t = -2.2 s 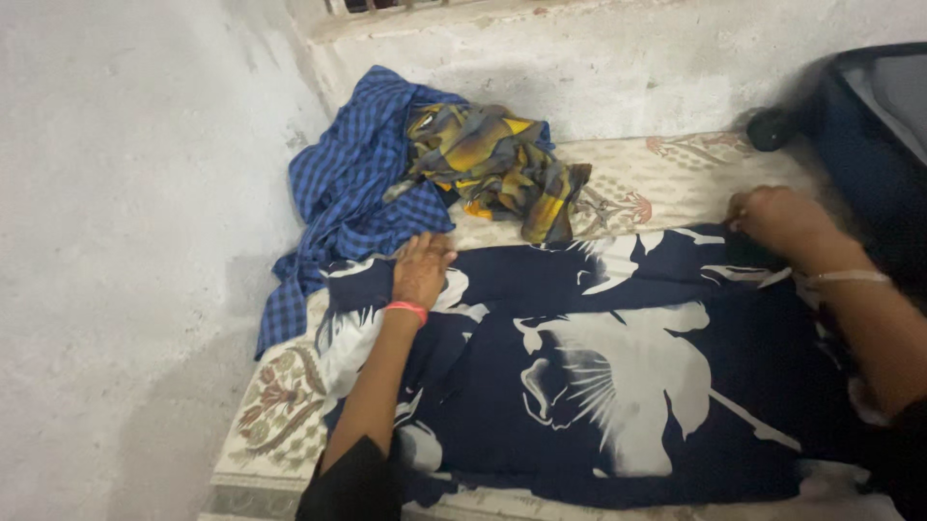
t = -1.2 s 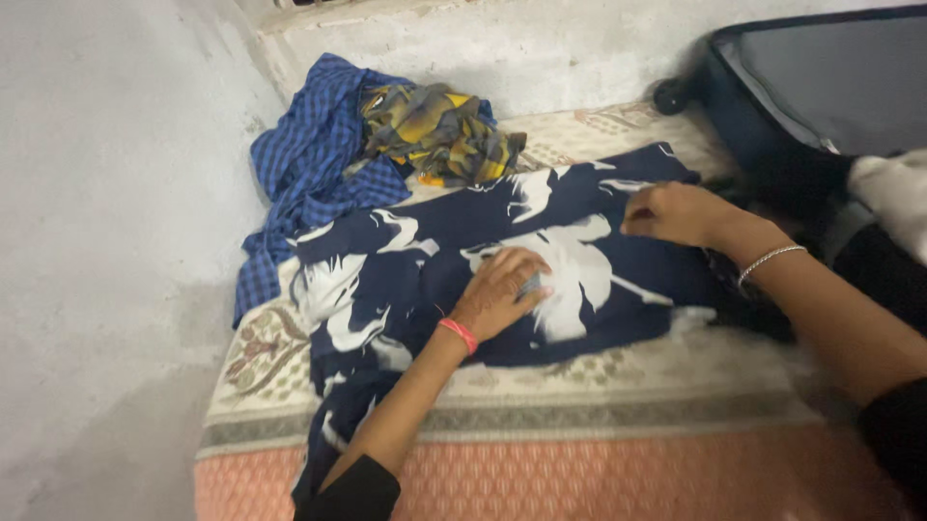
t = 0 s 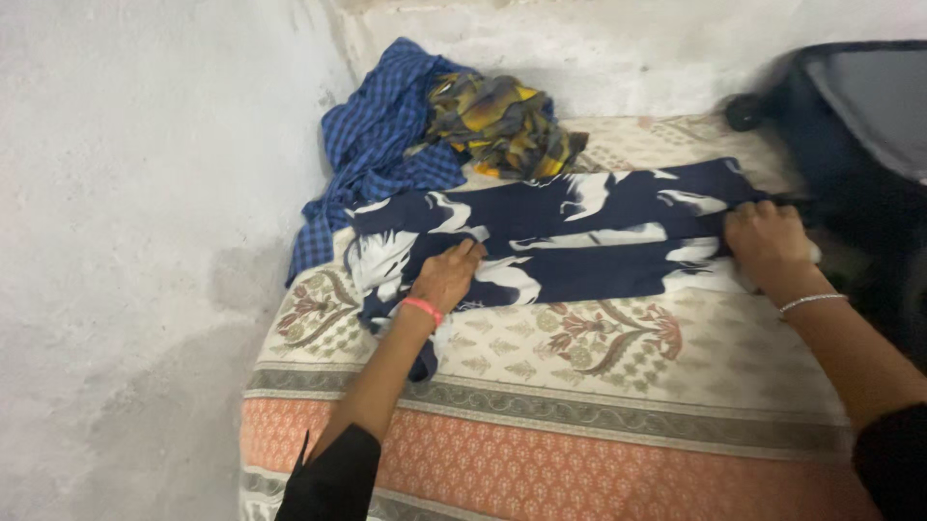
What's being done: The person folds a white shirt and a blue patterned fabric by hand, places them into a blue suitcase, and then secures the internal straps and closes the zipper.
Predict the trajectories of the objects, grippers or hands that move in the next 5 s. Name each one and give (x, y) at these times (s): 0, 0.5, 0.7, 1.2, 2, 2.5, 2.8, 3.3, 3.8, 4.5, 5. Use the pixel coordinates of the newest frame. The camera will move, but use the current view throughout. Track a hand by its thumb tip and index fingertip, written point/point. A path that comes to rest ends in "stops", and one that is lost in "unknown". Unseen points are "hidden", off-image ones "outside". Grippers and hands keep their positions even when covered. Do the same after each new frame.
navy and white patterned shirt: (550, 243) (576, 237) (544, 237) (518, 209) (509, 234) (545, 235) (545, 244) (517, 253) (482, 266) (485, 268) (486, 259)
left hand: (475, 262)/(480, 248) (355, 268)/(365, 262) (341, 319)/(358, 299) (346, 284)/(344, 272) (317, 306)/(325, 296) (388, 237)/(375, 245) (352, 247)/(364, 246) (310, 280)/(278, 266) (623, 267)/(623, 245) (659, 304)/(678, 278) (669, 279)/(680, 254)
right hand: (744, 237)/(741, 219) (476, 317)/(423, 310) (423, 322)/(403, 308) (383, 178)/(390, 166) (381, 270)/(379, 234) (397, 246)/(397, 217) (379, 250)/(384, 224) (407, 241)/(405, 223) (701, 266)/(707, 255) (674, 252)/(662, 242) (705, 255)/(696, 248)

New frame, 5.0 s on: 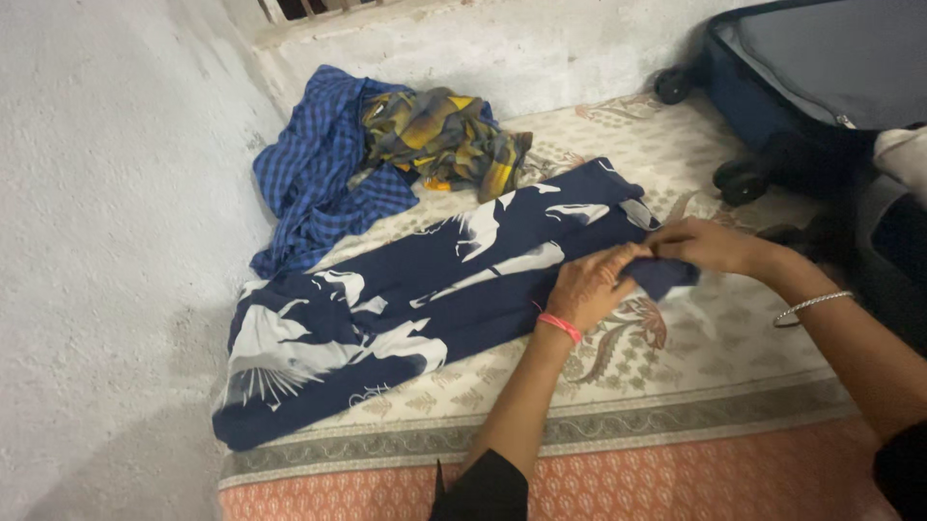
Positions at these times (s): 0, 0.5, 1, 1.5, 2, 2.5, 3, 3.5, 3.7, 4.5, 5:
navy and white patterned shirt: (449, 289) (450, 300) (448, 296) (444, 298) (448, 301) (440, 296) (479, 282) (490, 281) (532, 264) (564, 252) (578, 247)
left hand: (636, 280)/(642, 254) (651, 218)/(640, 210) (634, 235)/(619, 229) (662, 283)/(636, 243) (665, 295)/(630, 244) (604, 273)/(603, 242) (290, 341)/(231, 351) (317, 289)/(288, 277) (439, 203)/(409, 181) (517, 253)/(487, 233) (551, 291)/(527, 248)
right hand: (664, 247)/(654, 241) (665, 286)/(660, 222) (683, 262)/(686, 245) (693, 233)/(688, 233) (705, 262)/(699, 246) (634, 241)/(635, 231) (294, 325)/(302, 298) (318, 277)/(313, 256) (465, 196)/(430, 192) (648, 204)/(611, 196) (753, 165)/(711, 162)

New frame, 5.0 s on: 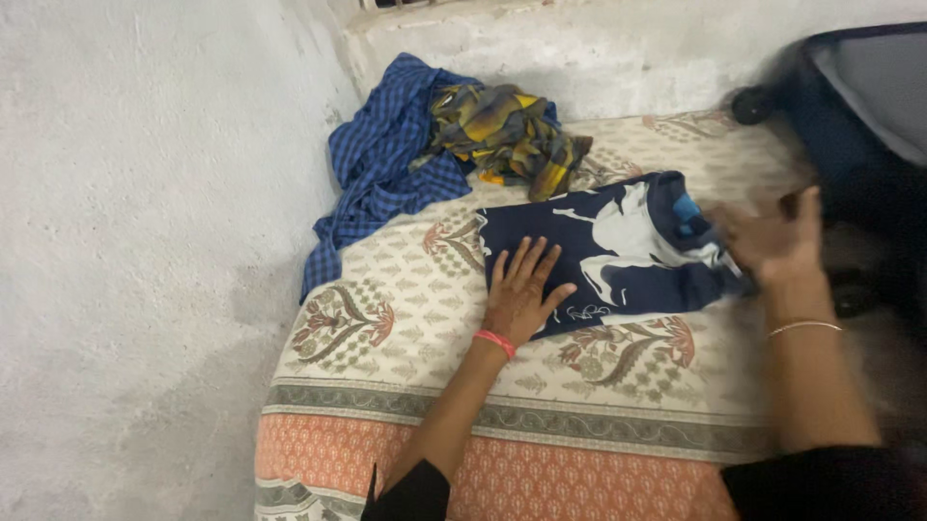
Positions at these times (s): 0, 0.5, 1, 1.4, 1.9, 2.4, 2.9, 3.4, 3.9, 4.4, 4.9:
navy and white patterned shirt: (608, 253) (600, 258) (609, 266) (604, 265) (608, 272) (608, 265) (621, 198) (617, 238) (614, 276) stops
left hand: (576, 292)/(559, 247) (529, 333)/(542, 312) (549, 313)/(546, 300) (558, 257)/(553, 256) (574, 206)/(567, 203) (565, 188)/(552, 184) (523, 139)/(515, 145) (517, 265)/(515, 271) (533, 259)/(528, 270) (530, 240)/(529, 244) (533, 251)/(513, 226)
right hand: (812, 194)/(766, 185) (637, 293)/(642, 251) (604, 307)/(586, 319) (631, 299)/(619, 291) (636, 308)/(624, 304) (661, 286)/(654, 296) (729, 135)/(724, 145) (720, 263)/(726, 267) (707, 260)/(721, 263) (706, 237)/(709, 241) (712, 240)/(728, 236)

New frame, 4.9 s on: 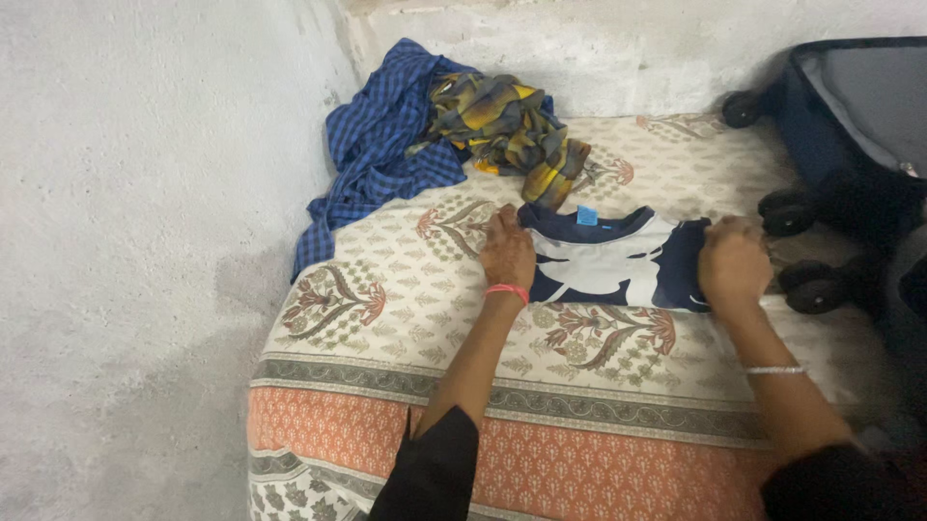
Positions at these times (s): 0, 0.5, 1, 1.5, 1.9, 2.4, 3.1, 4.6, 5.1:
navy and white patterned shirt: (616, 260) (604, 258) (615, 257) (640, 242) (637, 230) (629, 145) (693, 64) outside outside
left hand: (529, 232)/(511, 207) (551, 246)/(532, 215) (540, 241)/(539, 244) (546, 233)/(547, 226) (545, 220)/(545, 211) (550, 149)/(549, 139) (596, 60)/(586, 50) outside outside
right hand: (707, 228)/(723, 225) (653, 242)/(677, 223) (699, 255)/(698, 252) (735, 237)/(720, 224) (732, 221)/(716, 209) (704, 144)/(690, 130) (803, 73)/(782, 70) outside outside

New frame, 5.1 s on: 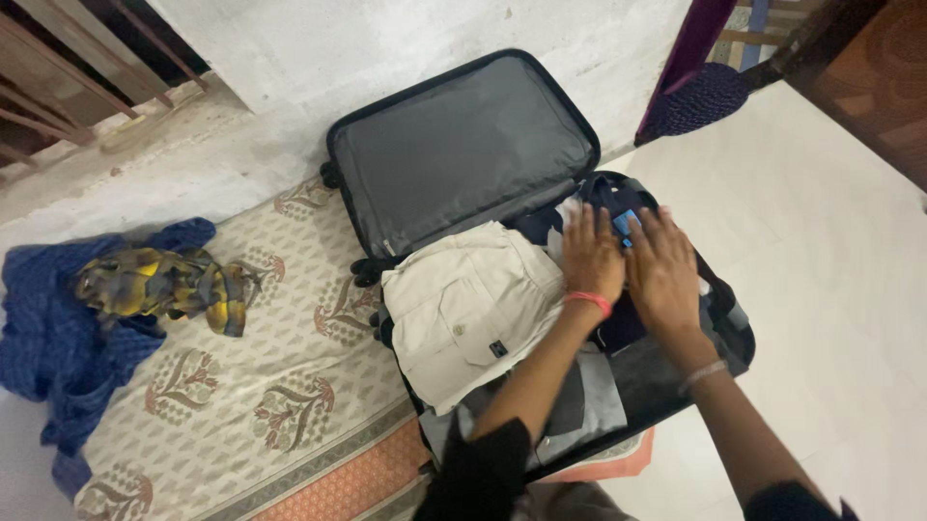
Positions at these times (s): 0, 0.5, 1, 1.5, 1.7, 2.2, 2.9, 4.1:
navy and white patterned shirt: (623, 260) (641, 239) (629, 269) stops
gray suitcase strap with buckle: hidden hidden hidden (427, 406) (379, 381) (427, 343) (423, 341) (519, 293)
left hand: (616, 241)/(598, 209) (636, 250)/(616, 212) (459, 322)/(425, 314) (403, 386)/(411, 383) (370, 392)/(372, 381) (440, 356)/(408, 333) (407, 385)/(416, 378) (461, 313)/(457, 302)
right hand: (641, 257)/(650, 225) (646, 261)/(661, 234) (526, 258)/(540, 209) (435, 372)/(421, 341) (428, 364)/(414, 344) (440, 350)/(433, 328) (432, 340)/(428, 337) (559, 271)/(545, 255)

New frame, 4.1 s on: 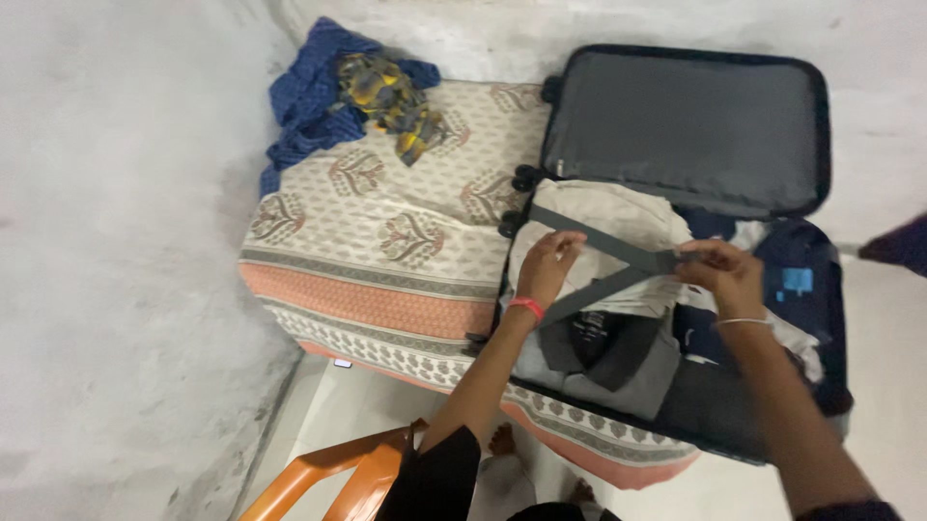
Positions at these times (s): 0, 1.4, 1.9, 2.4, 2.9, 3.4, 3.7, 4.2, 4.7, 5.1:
gray suitcase strap with buckle: (637, 263) (663, 281) (664, 278) (661, 281) (666, 284) (639, 277) (643, 278) (641, 289) (641, 289) hidden
gray suitcase strap with buckle: hidden (752, 292) (745, 277) (741, 289) (754, 301) (714, 293) (712, 290) (706, 300) (706, 300) hidden
left hand: (581, 248)/(583, 240) (677, 284)/(672, 279) (685, 291)/(683, 287) (682, 291)/(682, 290) (688, 291)/(685, 288) (614, 252)/(605, 252) (610, 246)/(602, 246) (617, 242)/(598, 212) (652, 154)/(646, 129) (666, 117)/(667, 96)
right hand: (684, 268)/(683, 248) (738, 315)/(762, 280) (732, 269)/(731, 258) (729, 285)/(720, 276) (737, 301)/(734, 294) (758, 280)/(754, 278) (760, 265)/(753, 267) (717, 258)/(732, 233) (695, 154)/(706, 141) (697, 116)/(706, 96)

